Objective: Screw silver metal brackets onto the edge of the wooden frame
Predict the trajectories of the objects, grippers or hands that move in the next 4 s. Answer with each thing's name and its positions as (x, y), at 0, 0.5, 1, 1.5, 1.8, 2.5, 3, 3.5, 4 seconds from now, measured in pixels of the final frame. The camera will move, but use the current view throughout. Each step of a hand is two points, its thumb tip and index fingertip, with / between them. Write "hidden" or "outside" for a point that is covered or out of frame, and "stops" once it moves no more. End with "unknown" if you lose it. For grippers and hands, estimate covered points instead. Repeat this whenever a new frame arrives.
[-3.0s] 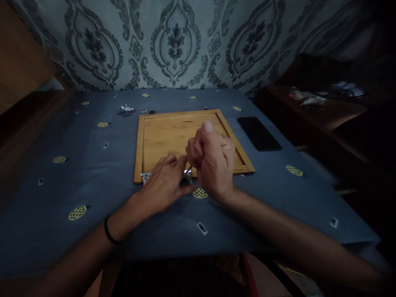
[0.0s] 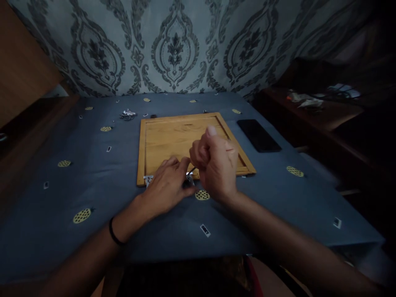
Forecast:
yellow-handled screwdriver: (197, 166) (213, 163) (204, 164) (196, 167) (197, 163) (201, 165) (219, 164) (211, 164) (203, 167)
right hand: (212, 116)/(211, 161) (237, 115)/(227, 166) (213, 124)/(214, 167) (194, 136)/(215, 164) (204, 115)/(210, 157) (225, 119)/(211, 155) (271, 107)/(236, 165) (243, 116)/(223, 163) (226, 123)/(217, 169)

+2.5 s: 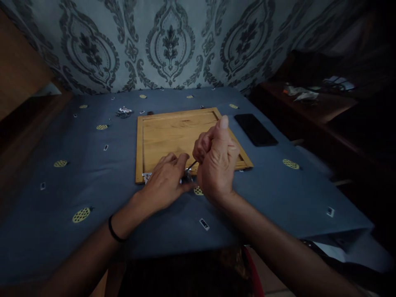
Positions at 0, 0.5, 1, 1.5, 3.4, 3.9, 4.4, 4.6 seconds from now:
yellow-handled screwdriver: (199, 160) (219, 161) (209, 160) (202, 163) hidden hidden (243, 118) (214, 129)
left hand: (193, 180)/(190, 168) (193, 182)/(189, 166) (193, 183)/(189, 167) (194, 183)/(189, 168) (130, 136)/(131, 136) (124, 137)/(126, 139) (126, 135)/(129, 137) (149, 147)/(156, 147)
right hand: (221, 113)/(208, 150) (267, 99)/(233, 159) (239, 109)/(220, 157) (223, 116)/(214, 164) unknown

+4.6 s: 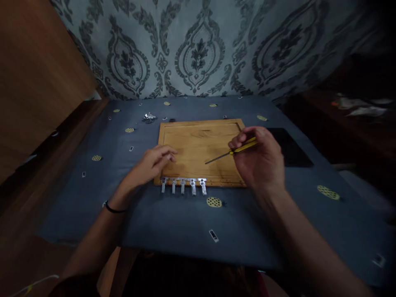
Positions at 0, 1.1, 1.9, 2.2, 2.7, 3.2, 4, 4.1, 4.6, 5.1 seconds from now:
yellow-handled screwdriver: (234, 151) (230, 156) (211, 156) stops
silver metal bracket: hidden hidden hidden hidden hidden hidden hidden (146, 116) (174, 138) (209, 243)
left hand: (170, 155)/(176, 155) (179, 167)/(186, 166) (120, 126)/(128, 131) (121, 128)/(124, 129) (142, 125)/(138, 120) (142, 131)/(142, 128) unknown
right hand: (255, 128)/(251, 133) (245, 135)/(238, 144) (227, 146)/(229, 142) (238, 141)/(239, 139) (227, 143)/(225, 146) (225, 145)/(223, 149) (226, 145)/(222, 150) (225, 145)/(223, 150) (222, 159)/(215, 150) (224, 276)/(213, 267)

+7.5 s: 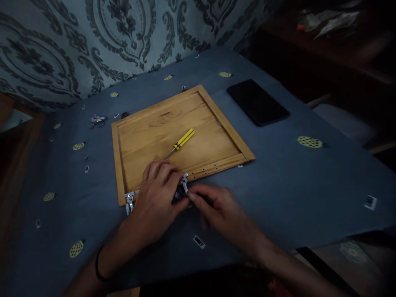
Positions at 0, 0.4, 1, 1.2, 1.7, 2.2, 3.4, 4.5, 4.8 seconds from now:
right hand: (187, 193)/(186, 207) (188, 193)/(182, 196) (195, 197)/(187, 200) (196, 195)/(187, 198) (198, 194)/(188, 199) (203, 190)/(192, 185) (197, 191)/(185, 183) (197, 190)/(181, 183) (205, 186)/(183, 181)

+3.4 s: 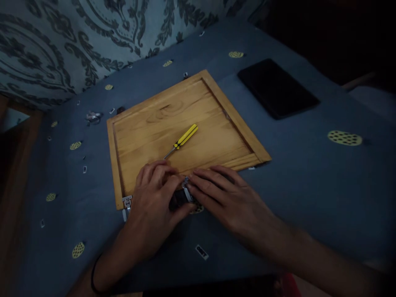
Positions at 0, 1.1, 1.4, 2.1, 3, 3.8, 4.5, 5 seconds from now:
left hand: (191, 200)/(186, 181) (189, 198)/(186, 185) (190, 198)/(184, 184) (191, 200)/(182, 186) (189, 204)/(178, 167) (188, 198)/(176, 167) (200, 200)/(183, 174) unknown
right hand: (199, 199)/(185, 188) (199, 196)/(181, 188) (208, 191)/(183, 186) (209, 191)/(181, 187) (205, 192)/(183, 188) (209, 191)/(183, 187) (95, 156)/(95, 154) (92, 168)/(89, 161)

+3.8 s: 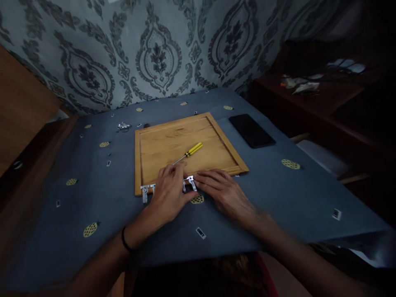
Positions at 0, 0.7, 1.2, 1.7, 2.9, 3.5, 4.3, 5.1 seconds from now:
small screw: hidden hidden hidden (115, 147) (190, 178) stops
left hand: (193, 192)/(189, 165) (203, 191)/(192, 173) unknown
right hand: (209, 188)/(191, 182) (124, 151)/(123, 150) (112, 163)/(110, 158) (108, 150)/(110, 145) (191, 177)/(189, 177) (191, 178)/(189, 181) stops

